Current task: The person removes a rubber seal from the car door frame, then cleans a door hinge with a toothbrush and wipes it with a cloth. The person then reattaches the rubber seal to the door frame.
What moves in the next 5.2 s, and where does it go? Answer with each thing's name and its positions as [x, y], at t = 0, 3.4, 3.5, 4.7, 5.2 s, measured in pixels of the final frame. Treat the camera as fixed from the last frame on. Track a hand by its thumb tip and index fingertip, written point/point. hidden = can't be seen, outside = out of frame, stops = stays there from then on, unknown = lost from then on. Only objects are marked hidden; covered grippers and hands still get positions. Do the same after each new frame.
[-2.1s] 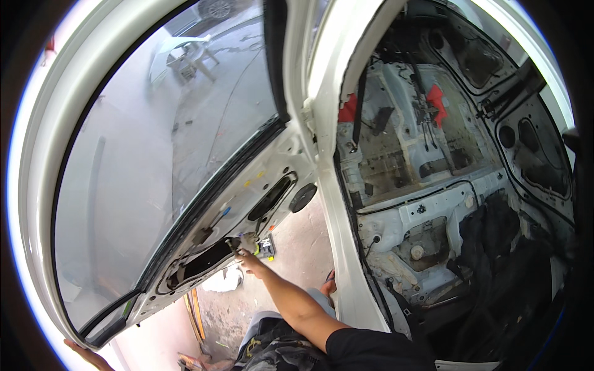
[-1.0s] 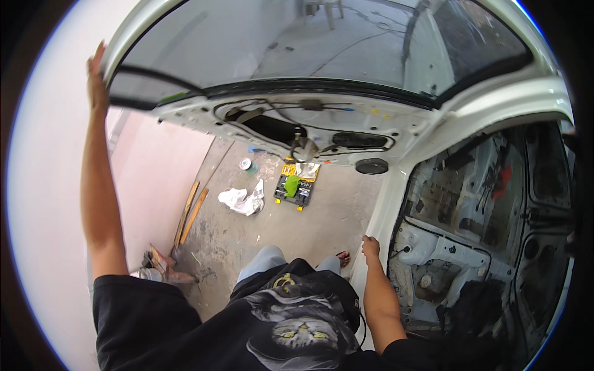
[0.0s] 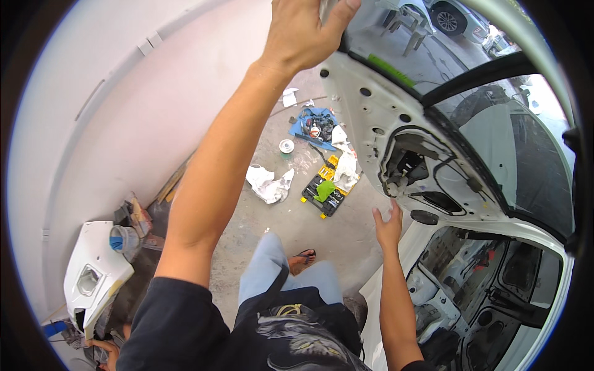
left hand: outside [254, 139]/[244, 139] [254, 139]/[244, 139] unknown
right hand: [376, 210]/[394, 199] [350, 136]/[353, 138] [351, 136]/[353, 139] [358, 139]/[362, 140] [358, 145]/[359, 147]

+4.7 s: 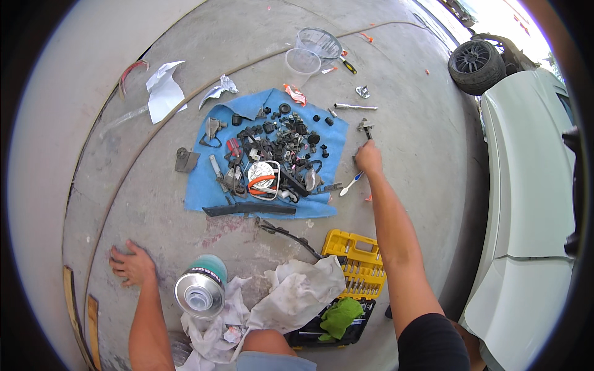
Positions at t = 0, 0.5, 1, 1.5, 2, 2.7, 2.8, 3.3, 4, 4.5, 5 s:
metal door check hinge: [368, 134] [368, 134] [368, 134] [368, 134] [374, 99] [421, 273] [420, 273] [416, 273] [409, 272] stops
handful of dark bolts: hidden [373, 164] [393, 274] [394, 276] [394, 278] [394, 278] [394, 278] [394, 278] [394, 278] [394, 278] hidden
chrome socket extension bar: [355, 107] [355, 107] [355, 107] [355, 107] [355, 107] [355, 107] [355, 107] [355, 107] [379, 104] [406, 305] [391, 288]
ratchet with black and yellow handle: [347, 64] [347, 64] [347, 64] [347, 64] [347, 64] [347, 64] [347, 64] [347, 64] [357, 84] [423, 258] [399, 271]
right hand: [361, 147]/[367, 147] [369, 164]/[369, 166] [395, 272]/[398, 272] [377, 143]/[388, 142] [364, 94]/[371, 100] [414, 272]/[426, 274] [417, 241]/[432, 237] [332, 113]/[338, 107] [355, 92]/[360, 96] [413, 266]/[418, 266] [402, 265]/[411, 265]

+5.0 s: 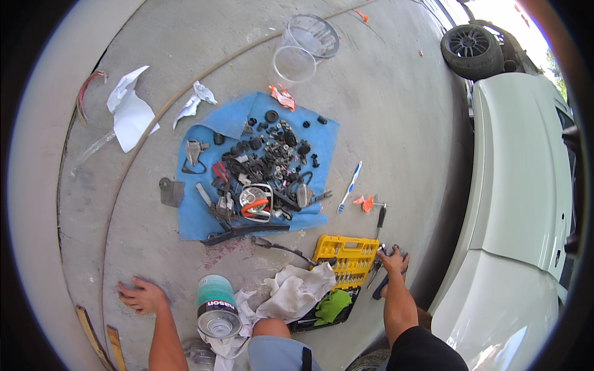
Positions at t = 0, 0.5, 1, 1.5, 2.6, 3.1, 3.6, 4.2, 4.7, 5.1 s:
blue and white toothbrush: [350, 186] [365, 86] [380, 87] [387, 295] [312, 362] [305, 350] outside outside [268, 361] [247, 339]
ratchet with black and yellow handle: [381, 255] hidden hidden hidden hidden [391, 276] stops
large paint-stained plastic cup: [310, 39] [310, 39] [367, 57] [381, 255] [289, 364] [285, 341] hidden hidden hidden hidden
left hand: [131, 277]/[117, 285] [135, 280]/[120, 287] [135, 275]/[119, 283] [131, 264]/[114, 274] outside/[135, 363] unknown
right hand: [384, 250]/[392, 249] [356, 97]/[363, 86] [368, 83]/[377, 81] [379, 266]/[386, 262] [317, 357]/[308, 353] [306, 344]/[301, 339] outside unknown

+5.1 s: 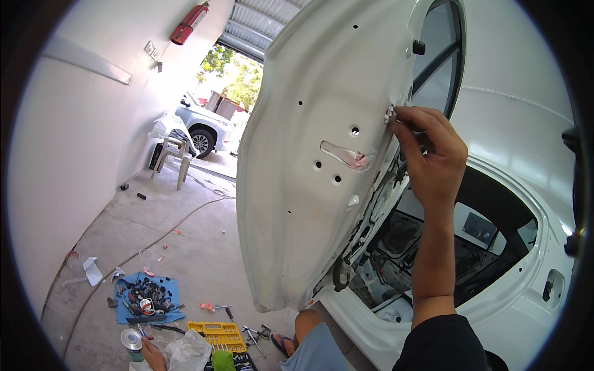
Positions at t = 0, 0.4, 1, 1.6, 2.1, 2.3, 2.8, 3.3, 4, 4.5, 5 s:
small scrap of painted orange tape: [391, 114] [393, 116] [420, 117] hidden hidden hidden hidden hidden hidden hidden hidden
piece of painted orange tape: [354, 200] [354, 200] [354, 200] [372, 204] [361, 202] [372, 206] [366, 205] [382, 197] hidden hidden hidden
long strip of painted orange tape: [346, 156] [346, 156] [346, 156] [346, 156] [346, 156] [346, 156] [346, 156] [346, 156] [356, 159] [361, 175] [340, 164]
left hand: [148, 340]/[151, 340] [147, 338]/[153, 340] [154, 342]/[159, 343] [149, 339]/[159, 346] [147, 339]/[158, 346] [146, 339]/[157, 345] [148, 339]/[158, 345] [151, 339]/[162, 347] [150, 338]/[161, 346] [152, 339]/[157, 340] [153, 339]/[159, 341]
right hand: [394, 130]/[396, 115] [401, 129]/[391, 107] [422, 103]/[415, 94] [366, 212]/[375, 204] [370, 205]/[372, 201] [392, 217]/[394, 215] [369, 216]/[371, 210] [386, 194]/[379, 192] [394, 172]/[383, 164] [376, 197]/[376, 189] [386, 179]/[394, 181]

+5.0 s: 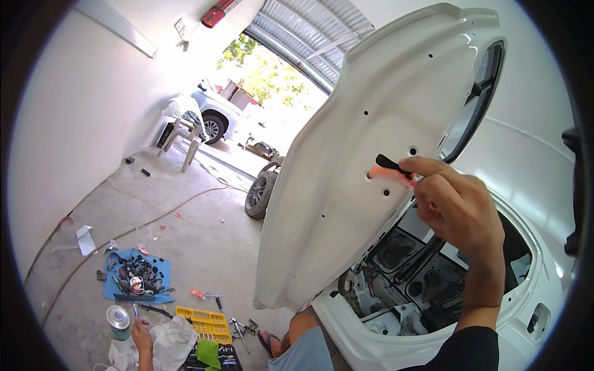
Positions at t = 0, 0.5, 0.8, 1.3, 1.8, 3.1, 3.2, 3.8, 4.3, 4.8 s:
blue and white toothbrush: [136, 312] [136, 313] [139, 313] [134, 317] [139, 315] [123, 309] [121, 313] [159, 334] [179, 343] [182, 341]
long strip of painted orange tape: [390, 173] [386, 173] [385, 171] [388, 170] [393, 170] outside outside hidden hidden hidden
left hand: [140, 320]/[146, 323] [137, 318]/[145, 325] [140, 318]/[148, 326] [134, 322]/[145, 333] [137, 320]/[146, 331] [124, 318]/[140, 327] [122, 322]/[139, 332] [159, 340]/[162, 348] [177, 349]/[174, 347] [180, 350]/[177, 345]
right hand: [422, 194]/[430, 196] [408, 178]/[409, 171] [400, 187]/[400, 187] [408, 148]/[389, 141] [411, 169]/[406, 161] [195, 351]/[199, 360] outside [195, 364]/[198, 367] [260, 348]/[267, 347] [322, 298]/[338, 282]

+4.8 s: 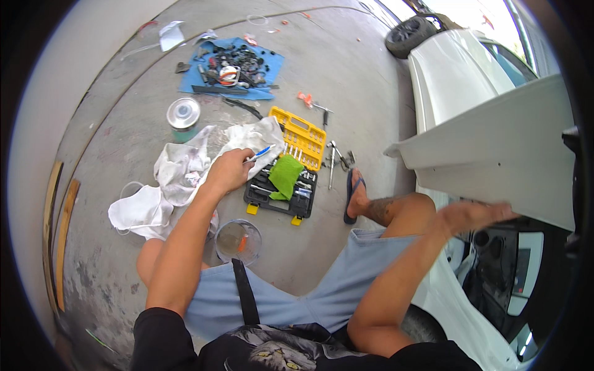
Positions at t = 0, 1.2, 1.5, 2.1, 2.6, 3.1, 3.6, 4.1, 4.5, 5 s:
white car door: [497, 153] [424, 141] [420, 145] [420, 141] [420, 141] [420, 141] [420, 141] [420, 141] hidden hidden
blue and white toothbrush: [261, 153] [332, 212] [344, 210] [351, 191] [340, 178] [342, 176] [331, 154] [345, 185] [325, 209] [295, 245]
metal door check hinge: [347, 160] [347, 160] [347, 160] [347, 160] [347, 160] [347, 160] [351, 158] [339, 198] [265, 278] [266, 267]
ratchet with black and yellow handle: [339, 155] [339, 155] [339, 155] [339, 155] [339, 155] [318, 193] [328, 190] [335, 188] stops
left hand: [252, 164]/[251, 157] [328, 219]/[322, 216] [341, 218]/[336, 216] [344, 196]/[344, 193] [335, 183]/[338, 173] [325, 196]/[322, 187] [329, 199]/[327, 190] [331, 211]/[323, 210] [263, 293]/[253, 291] [262, 280]/[246, 279]
right hand: [519, 214]/[523, 199] [417, 163]/[428, 153] [417, 167]/[420, 163] [400, 188]/[408, 180] [335, 177]/[338, 172] [341, 181]/[340, 186] [342, 160]/[341, 156] [340, 193]/[337, 192] [253, 241]/[250, 239] [308, 246]/[298, 240]

